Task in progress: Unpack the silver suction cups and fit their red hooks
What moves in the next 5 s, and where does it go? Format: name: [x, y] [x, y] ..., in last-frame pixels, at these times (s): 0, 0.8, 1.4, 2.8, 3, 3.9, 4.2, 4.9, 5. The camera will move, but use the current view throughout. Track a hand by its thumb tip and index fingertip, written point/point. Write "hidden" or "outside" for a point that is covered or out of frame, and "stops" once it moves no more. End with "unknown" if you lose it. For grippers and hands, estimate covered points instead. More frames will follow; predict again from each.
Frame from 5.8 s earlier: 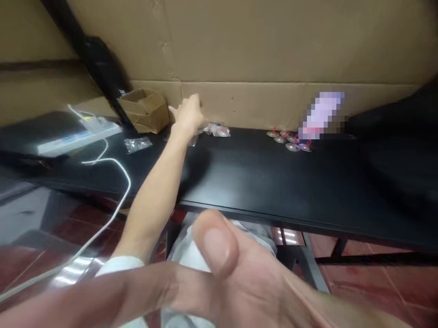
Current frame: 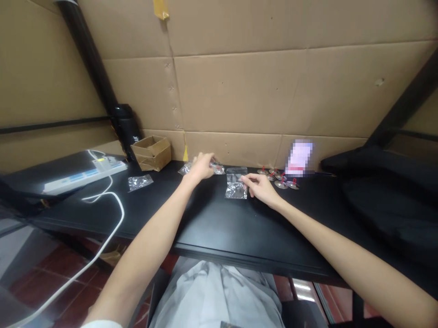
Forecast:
small clear plastic bag: [236, 184] [240, 180] [239, 186] [227, 176] [227, 176] [227, 176] [227, 176] [247, 181] [248, 181]
silver suction cups with red hooks: hidden hidden hidden [254, 178] [254, 179] [249, 172] [254, 168] stops
left hand: [210, 169]/[215, 164] [238, 172]/[240, 167] [237, 178]/[242, 178] [254, 172]/[255, 179] [256, 174]/[255, 179] [244, 164]/[243, 169] [221, 167]/[219, 164] [244, 177]/[236, 161] [245, 177]/[238, 161]
right hand: [241, 177]/[241, 184] [268, 167]/[268, 170] [264, 173]/[270, 172] [257, 162]/[260, 173] [254, 165]/[256, 173] [254, 170]/[256, 178] [258, 166]/[258, 174] stops

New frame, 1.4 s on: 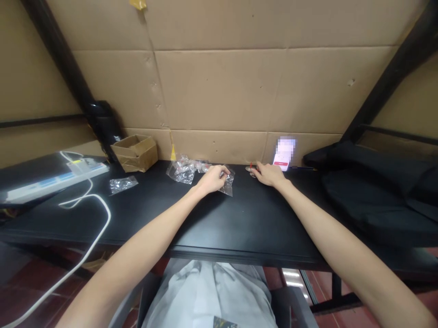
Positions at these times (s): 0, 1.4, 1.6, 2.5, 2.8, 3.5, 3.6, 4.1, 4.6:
small clear plastic bag: [227, 183] [213, 173] [213, 173] [213, 173] [213, 173] [233, 178] [233, 178] [233, 183] [232, 183]
silver suction cups with red hooks: hidden [241, 175] [241, 176] [236, 169] [241, 165] [240, 163] [240, 163] [240, 165] [238, 169]
left hand: [226, 176]/[230, 176] [241, 169]/[242, 175] [243, 170]/[242, 176] [231, 161]/[231, 166] [209, 165]/[207, 162] [232, 174]/[224, 159] [233, 174]/[226, 158] [235, 174]/[231, 157] [238, 173]/[231, 159]
right hand: [251, 169]/[258, 169] [243, 159]/[246, 169] [240, 161]/[242, 170] [240, 166]/[243, 174] [244, 163]/[245, 170] [244, 164]/[246, 170] [245, 163]/[247, 169] [245, 164]/[248, 170] [244, 167]/[246, 174]

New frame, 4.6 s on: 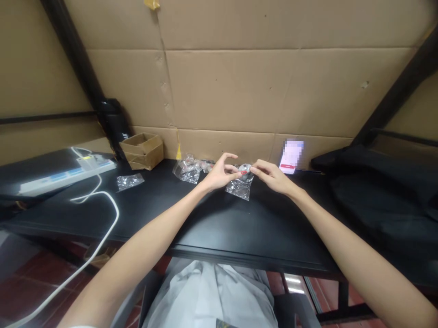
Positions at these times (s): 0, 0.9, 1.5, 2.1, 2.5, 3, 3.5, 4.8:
small clear plastic bag: [240, 185] [238, 183] [241, 183] [238, 183] [238, 181] [242, 175] [245, 173] [243, 184]
silver suction cups with red hooks: [245, 170] [244, 176] [243, 175] [237, 185] [238, 184] [241, 178] [244, 173] [245, 183]
left hand: [245, 175]/[238, 160] [244, 169]/[240, 160] [245, 164]/[238, 158] [243, 161]/[235, 155] [238, 161]/[232, 157] [239, 172]/[237, 172] [237, 166]/[239, 165] [226, 180]/[231, 171]
right hand: [251, 169]/[252, 176] [249, 174]/[246, 176] [248, 172]/[246, 171] [248, 178]/[243, 169] [241, 178]/[243, 181] [248, 174]/[247, 171] [254, 168]/[251, 164] [248, 186]/[246, 175]

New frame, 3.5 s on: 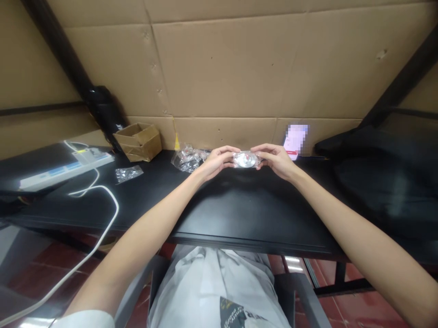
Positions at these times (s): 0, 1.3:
small clear plastic bag: [245, 159] [244, 171]
silver suction cups with red hooks: [245, 160] [246, 171]
left hand: [237, 154]/[239, 153] [227, 169]/[232, 160]
right hand: [255, 154]/[252, 150] [249, 173]/[247, 163]

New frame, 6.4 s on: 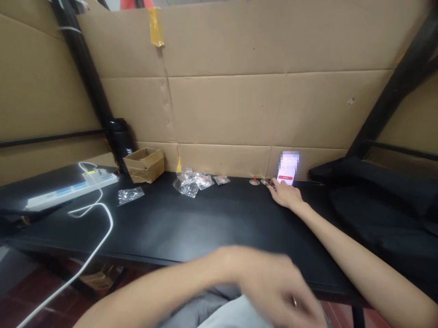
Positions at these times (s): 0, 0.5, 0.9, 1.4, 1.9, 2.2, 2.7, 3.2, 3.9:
left hand: outside [269, 183]/[272, 176] [258, 187]/[261, 183] [248, 199]/[257, 183] [256, 196]/[258, 194] [259, 191]/[264, 199] [250, 189]/[256, 193] [249, 187]/[253, 192] unknown
right hand: [270, 185]/[272, 185] [270, 187]/[270, 185] [266, 188]/[268, 190] [252, 192]/[262, 195] [253, 190]/[263, 183] [257, 183]/[266, 180] [264, 177]/[264, 183] [254, 188]/[257, 196] [252, 188]/[257, 196]

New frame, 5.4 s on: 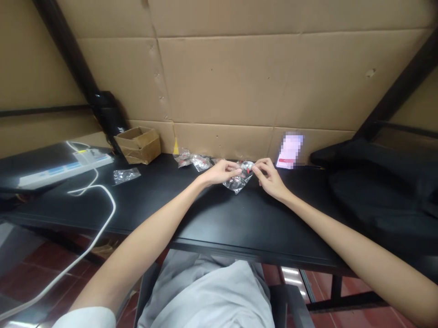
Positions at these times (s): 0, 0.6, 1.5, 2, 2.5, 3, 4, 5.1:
silver suction cups with red hooks: [247, 169] [247, 168] [248, 172] [249, 171] [248, 172] [245, 170] [243, 169] [217, 134]
small clear plastic bag: [237, 180] [241, 175] [248, 164] [249, 171] [247, 172] [245, 170] [243, 169] [216, 135]
left hand: [247, 172]/[245, 176] [249, 163]/[250, 164] [247, 164]/[248, 163] [243, 164]/[246, 161] [239, 154]/[245, 164] [245, 174]/[243, 163] [247, 173]/[242, 168] [218, 135]/[215, 136]
right hand: [253, 168]/[251, 173] [256, 166]/[252, 164] [251, 167]/[252, 167] [256, 167]/[255, 163] [259, 164]/[255, 165] [251, 175]/[251, 162] [247, 173]/[247, 178] [242, 179]/[239, 176]

